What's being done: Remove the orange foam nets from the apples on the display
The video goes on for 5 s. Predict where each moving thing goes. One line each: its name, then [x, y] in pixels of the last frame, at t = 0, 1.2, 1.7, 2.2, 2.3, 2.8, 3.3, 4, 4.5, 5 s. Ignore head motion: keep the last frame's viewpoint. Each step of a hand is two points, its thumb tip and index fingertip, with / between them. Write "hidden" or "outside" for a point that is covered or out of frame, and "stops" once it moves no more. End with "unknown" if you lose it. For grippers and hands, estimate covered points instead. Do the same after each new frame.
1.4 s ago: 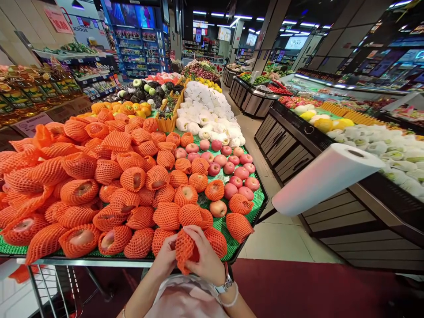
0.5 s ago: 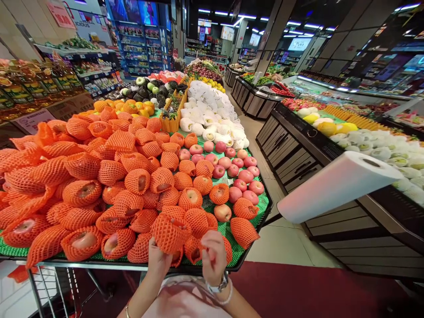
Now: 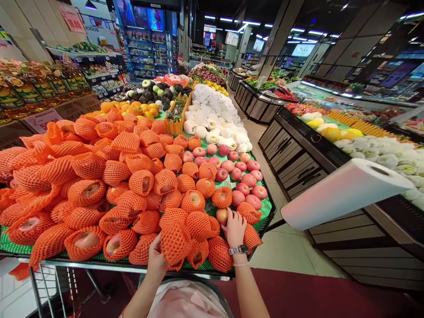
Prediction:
orange foam net: [175, 242] [192, 249] [191, 248] [184, 236] [183, 233] [181, 226] [185, 230] [181, 235] [176, 236] [181, 242]
yellowish-red apple: [223, 216] [204, 234] [201, 236] [187, 238] [186, 236] [183, 231] [186, 233] [181, 237] [175, 239] [179, 244]
left hand: [178, 244]/[170, 234] [192, 264]/[198, 256] [192, 257]/[189, 237] [184, 243]/[182, 231] [183, 240]/[181, 233] [178, 238]/[183, 239] [179, 245]/[185, 242] [179, 241]/[174, 231] [173, 247]/[168, 244] [183, 249]/[172, 237]
right hand: [221, 220]/[226, 208] [207, 244]/[204, 222] [204, 245]/[202, 222] [192, 248]/[194, 225] [194, 246]/[194, 225] [199, 241]/[192, 226] [205, 226]/[199, 222] [202, 231]/[196, 221] [188, 247]/[191, 242] [201, 235]/[197, 235]

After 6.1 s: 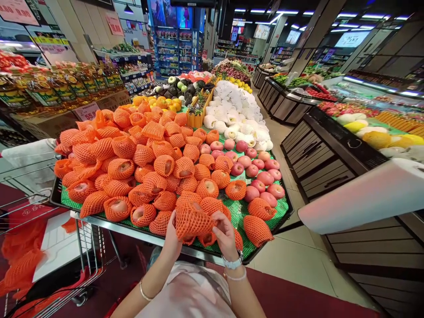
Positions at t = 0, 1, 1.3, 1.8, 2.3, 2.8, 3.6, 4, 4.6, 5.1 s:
orange foam net: [193, 222] [217, 241] [236, 234] [239, 211] [238, 214] [238, 213] [242, 209] stops
yellowish-red apple: [193, 223] [216, 241] [234, 234] [239, 211] [238, 214] [238, 213] [242, 209] stops
orange foam net: hidden hidden hidden hidden hidden [142, 136] [212, 187] [219, 210] [210, 210] [212, 223]
left hand: [188, 218]/[182, 206] [218, 259]/[214, 224] [224, 235]/[228, 222] [147, 193]/[155, 191] [136, 179]/[142, 177] [145, 140]/[151, 131] [190, 187]/[192, 188] [198, 201]/[199, 199] [200, 214]/[198, 208] [203, 218]/[198, 232]
right hand: [215, 224]/[211, 221] [226, 285]/[220, 225] [241, 245]/[240, 222] [232, 212]/[242, 206] [238, 219]/[244, 211] [239, 218]/[241, 212] [242, 212]/[238, 206] [228, 216]/[231, 212] [228, 219]/[225, 216] [229, 225]/[229, 220]

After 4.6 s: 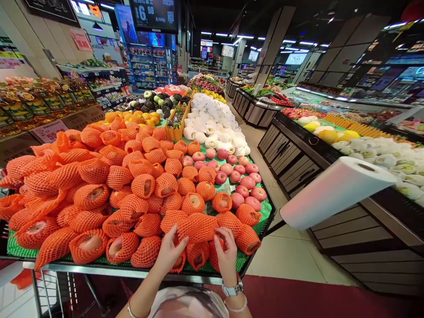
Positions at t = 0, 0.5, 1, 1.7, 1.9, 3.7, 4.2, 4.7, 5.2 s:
orange foam net: [198, 229] [200, 245] [205, 243] [209, 241] [205, 244] [180, 238] [168, 238] [157, 238] [171, 227]
left hand: [187, 236]/[185, 229] [189, 243]/[186, 260] [188, 249]/[188, 230] [205, 254]/[210, 254] [206, 253]/[214, 249] unknown
right hand: [217, 236]/[214, 233] [219, 243]/[218, 238] [220, 247]/[220, 243] [219, 247]/[217, 230] [208, 256]/[206, 238] [203, 237]/[202, 226] [218, 170]/[214, 167] [211, 148]/[212, 144] [210, 159]/[216, 149]

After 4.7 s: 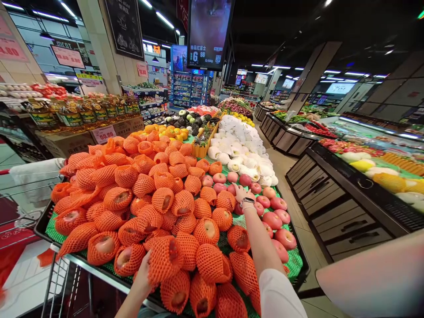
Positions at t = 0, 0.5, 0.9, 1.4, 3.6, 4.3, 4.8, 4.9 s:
orange foam net: [164, 258] [181, 252] [197, 247] [201, 253] [211, 259] [213, 262] [211, 263] [212, 258]
pink-red apple: [233, 190] [237, 183] [232, 216] [218, 244] [209, 261] [213, 266] [209, 266] [212, 260]
right hand: [237, 174]/[238, 170] [233, 185]/[241, 175] [248, 222]/[238, 205] [225, 252]/[221, 228] [225, 267]/[224, 245] [234, 255]/[226, 245] [236, 245]/[218, 242] [235, 246]/[221, 242]

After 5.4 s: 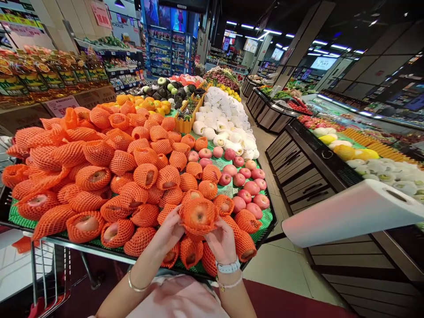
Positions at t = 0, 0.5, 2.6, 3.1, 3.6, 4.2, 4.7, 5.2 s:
orange foam net: [198, 216] [194, 213] hidden hidden [220, 164] stops
pink-red apple: [199, 216] [193, 213] hidden hidden [220, 164] stops
orange foam net: hidden hidden hidden hidden [35, 186] [49, 175] [35, 156] [178, 229]
left hand: [188, 217]/[190, 206] [188, 220]/[183, 199] [132, 218]/[137, 202] [48, 208]/[58, 203] [57, 186]/[62, 186] [49, 176]/[56, 176] [22, 151]/[26, 148] [181, 210]/[173, 212]
right hand: [213, 221]/[211, 216] [206, 223]/[207, 204] unknown

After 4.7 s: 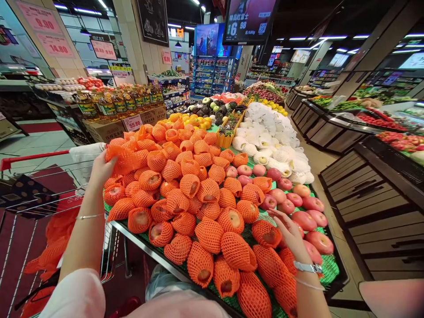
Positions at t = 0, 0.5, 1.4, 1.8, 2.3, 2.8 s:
orange foam net: [123, 158] [221, 246] [239, 255] [245, 258] [247, 251] [243, 256]
left hand: [119, 154]/[119, 151] [224, 225]/[215, 225] [214, 223]/[223, 223] [234, 241]/[237, 239] [240, 249]/[239, 234] [237, 254]/[239, 235]
right hand: [274, 217]/[269, 211] [241, 244]/[235, 236] unknown

